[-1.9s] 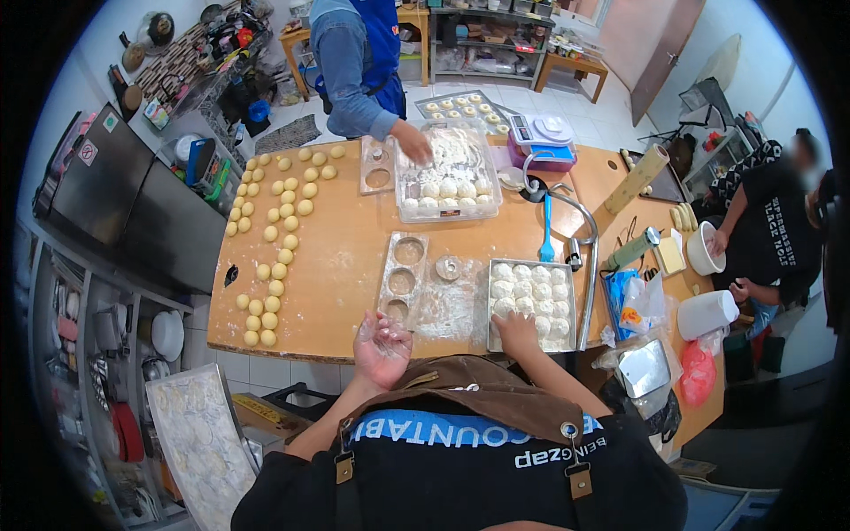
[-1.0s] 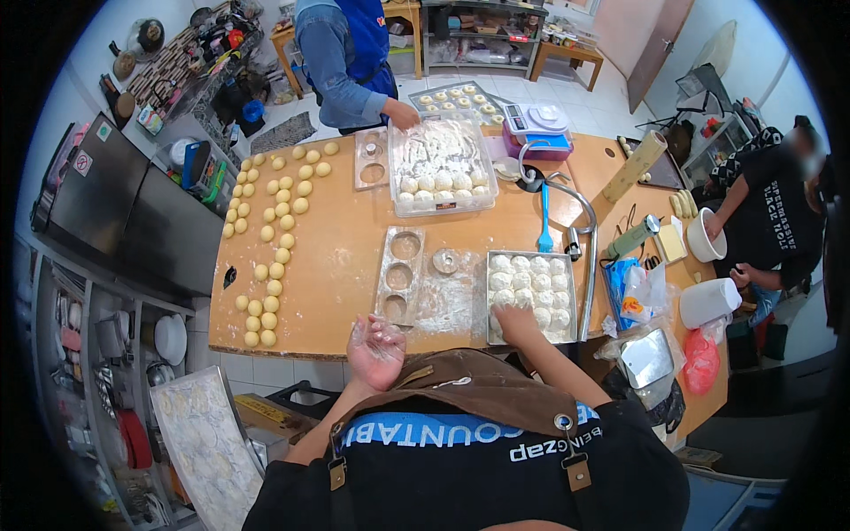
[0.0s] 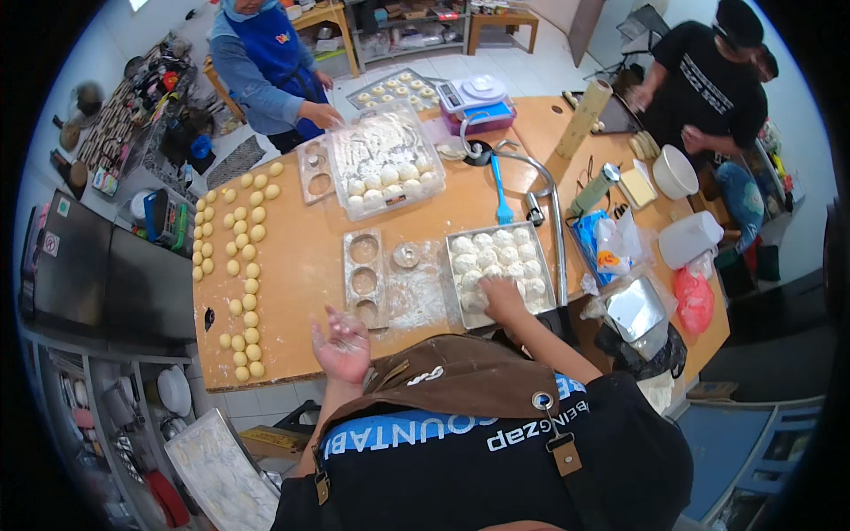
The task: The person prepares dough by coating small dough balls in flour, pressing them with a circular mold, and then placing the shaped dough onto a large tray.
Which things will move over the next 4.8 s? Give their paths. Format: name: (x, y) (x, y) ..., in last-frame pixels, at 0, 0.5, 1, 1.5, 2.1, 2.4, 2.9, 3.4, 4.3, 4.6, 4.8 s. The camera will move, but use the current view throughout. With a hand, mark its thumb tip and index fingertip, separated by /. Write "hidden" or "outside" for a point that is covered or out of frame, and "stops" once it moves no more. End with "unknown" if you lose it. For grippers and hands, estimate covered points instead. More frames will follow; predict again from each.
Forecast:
left hand: (309, 318)/(326, 305) (296, 317)/(322, 292) (327, 313)/(353, 297) stops
right hand: (484, 308)/(483, 287) (521, 282)/(526, 275) (485, 316)/(482, 308) (475, 304)/(476, 288) (487, 314)/(477, 310) (481, 321)/(477, 317) (524, 315)/(525, 310) (530, 309)/(528, 302) (496, 315)/(492, 308) (472, 323)/(476, 316) (476, 324)/(483, 316)

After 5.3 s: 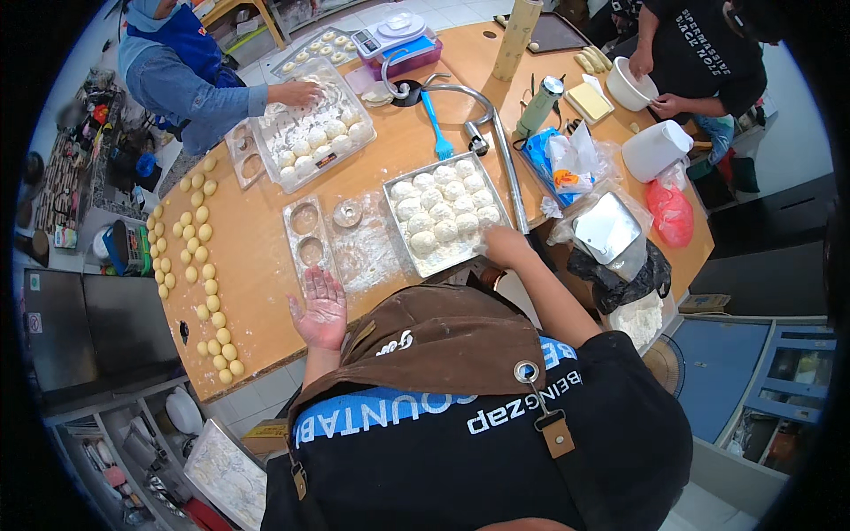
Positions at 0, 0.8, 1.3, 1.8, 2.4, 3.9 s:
clear three-hole dough mold: (311, 250) (311, 250) (311, 250) (311, 250) (313, 248) (345, 264)
floured dough ball: (465, 169) (465, 169) (465, 169) (465, 169) (470, 167) (369, 247)
left hand: (287, 293)/(307, 269) (278, 309)/(297, 283) (236, 341)/(248, 315) (238, 318)/(251, 307) (334, 283)/(305, 270) (341, 301)/(334, 254)
right hand: (491, 250)/(489, 244) (479, 251)/(483, 242) (478, 223)/(478, 219) (444, 234)/(443, 217) (481, 173)/(482, 169) (377, 256)/(371, 239)

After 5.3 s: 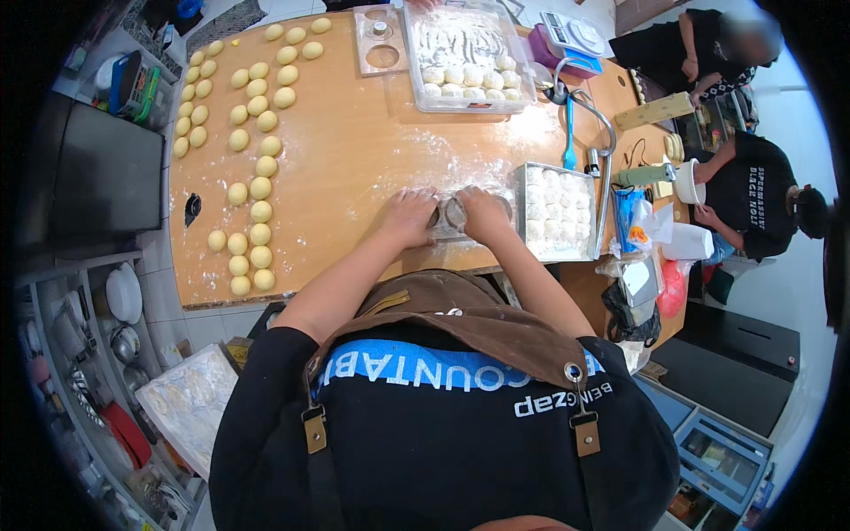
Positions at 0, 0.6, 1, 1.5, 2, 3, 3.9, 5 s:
round clear dough press: (458, 211) (457, 212) (456, 214) (457, 212) (487, 201) (457, 212) (478, 203) (459, 213)
right hand: (472, 219)/(463, 202) (470, 218)/(459, 205) (466, 223)/(456, 212) (464, 219)/(458, 210) (491, 213)/(488, 194) (471, 217)/(460, 206) (490, 211)/(484, 190) (472, 216)/(463, 202)

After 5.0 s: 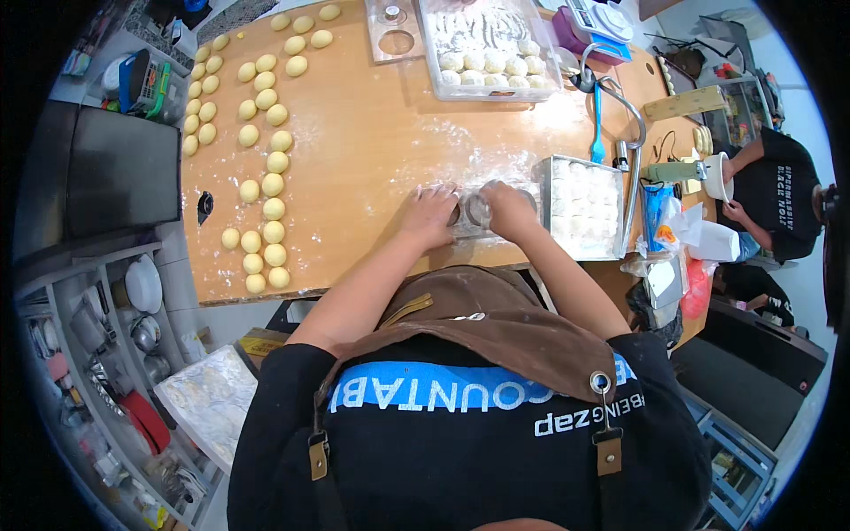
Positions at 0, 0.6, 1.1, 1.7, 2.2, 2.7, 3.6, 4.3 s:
clear three-hole dough mold: (478, 210) (475, 212) (479, 206) (476, 208) (477, 209) (481, 207) (412, 192) (412, 195)
round clear dough press: (481, 208) (477, 209) (500, 170) (512, 159) stops
floured dough ball: (478, 207) (478, 207) (478, 207) (474, 208) (475, 208) (478, 205) (479, 203) (558, 202)
left hand: (450, 236)/(457, 191) (449, 239)/(456, 191) (448, 237)/(454, 189) (447, 239)/(452, 189) (445, 239)/(452, 189) (447, 238)/(449, 189) (424, 232)/(395, 185) (546, 209)/(536, 187)
right hand: (494, 211)/(485, 197) (492, 214)/(478, 202) (499, 179)/(503, 168) (497, 219)/(488, 203) (493, 220)/(482, 203) (522, 188)/(520, 179) (490, 209)/(483, 197) (547, 206)/(559, 190)

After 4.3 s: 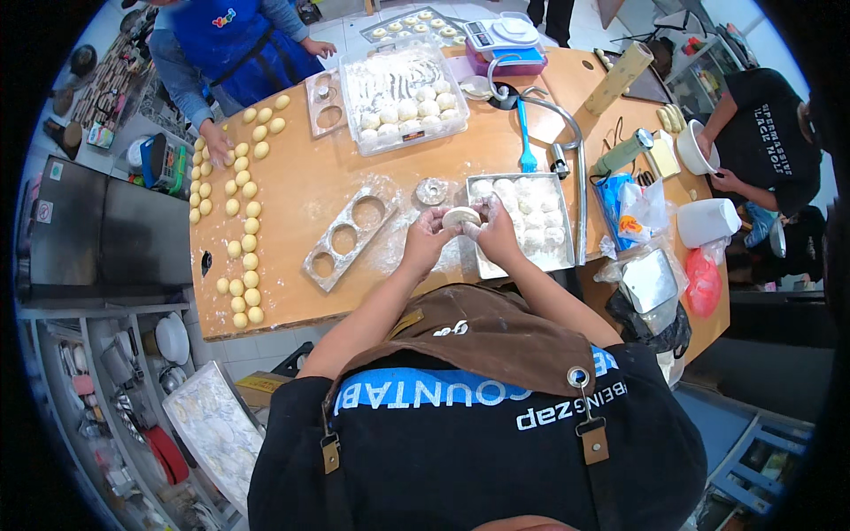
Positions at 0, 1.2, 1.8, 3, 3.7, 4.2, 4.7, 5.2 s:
floured dough ball: (461, 218) (528, 223) (515, 217) (514, 211) (517, 205) (521, 212) (522, 198) (527, 200)
left hand: (459, 229)/(450, 211) (502, 211)/(511, 199) (484, 191)/(501, 202) (477, 180)/(506, 194) (483, 175)/(513, 191) (498, 175)/(514, 196) (494, 166)/(517, 182) (503, 171)/(523, 186)
right hand: (461, 226)/(473, 209) (521, 221)/(540, 177) (515, 219)/(514, 202) (529, 179)/(513, 185) (530, 177)/(513, 184) (518, 179)/(511, 188) (538, 169)/(519, 173) (532, 170)/(517, 174)

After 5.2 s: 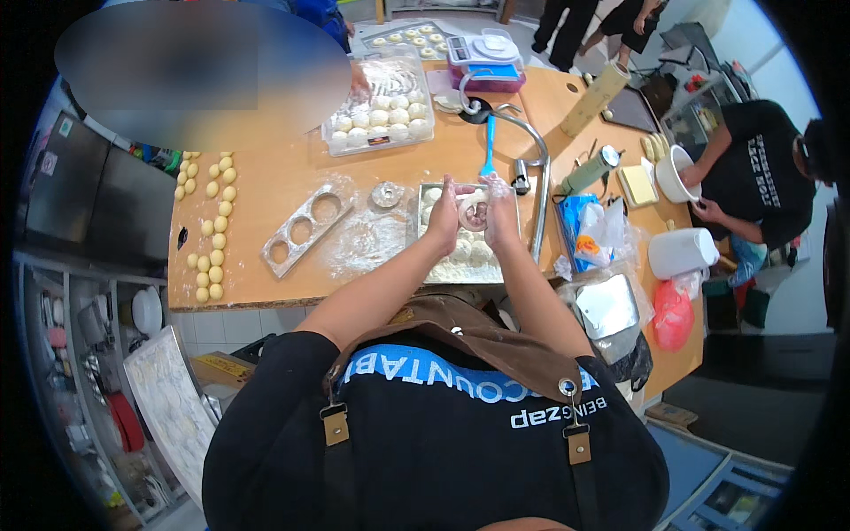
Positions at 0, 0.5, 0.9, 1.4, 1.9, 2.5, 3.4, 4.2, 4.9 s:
floured dough ball: (471, 208) (373, 204) (240, 298) (174, 363) (175, 358) (173, 347) (185, 339) stops
left hand: (452, 179)/(474, 196) (341, 191)/(372, 198) (204, 296)/(229, 289) (155, 377)/(168, 356) (144, 358)/(164, 346) (144, 345)/(160, 334) (160, 346)/(179, 338) (198, 359)/(184, 344) (199, 361)/(184, 347)
right hand: (484, 180)/(470, 184) (372, 183)/(367, 181) (224, 283)/(228, 285) (155, 345)/(159, 344) (158, 346)/(163, 343) (149, 331)/(156, 330) (181, 338)/(178, 322) (196, 341)/(187, 334) (196, 343)/(190, 335)

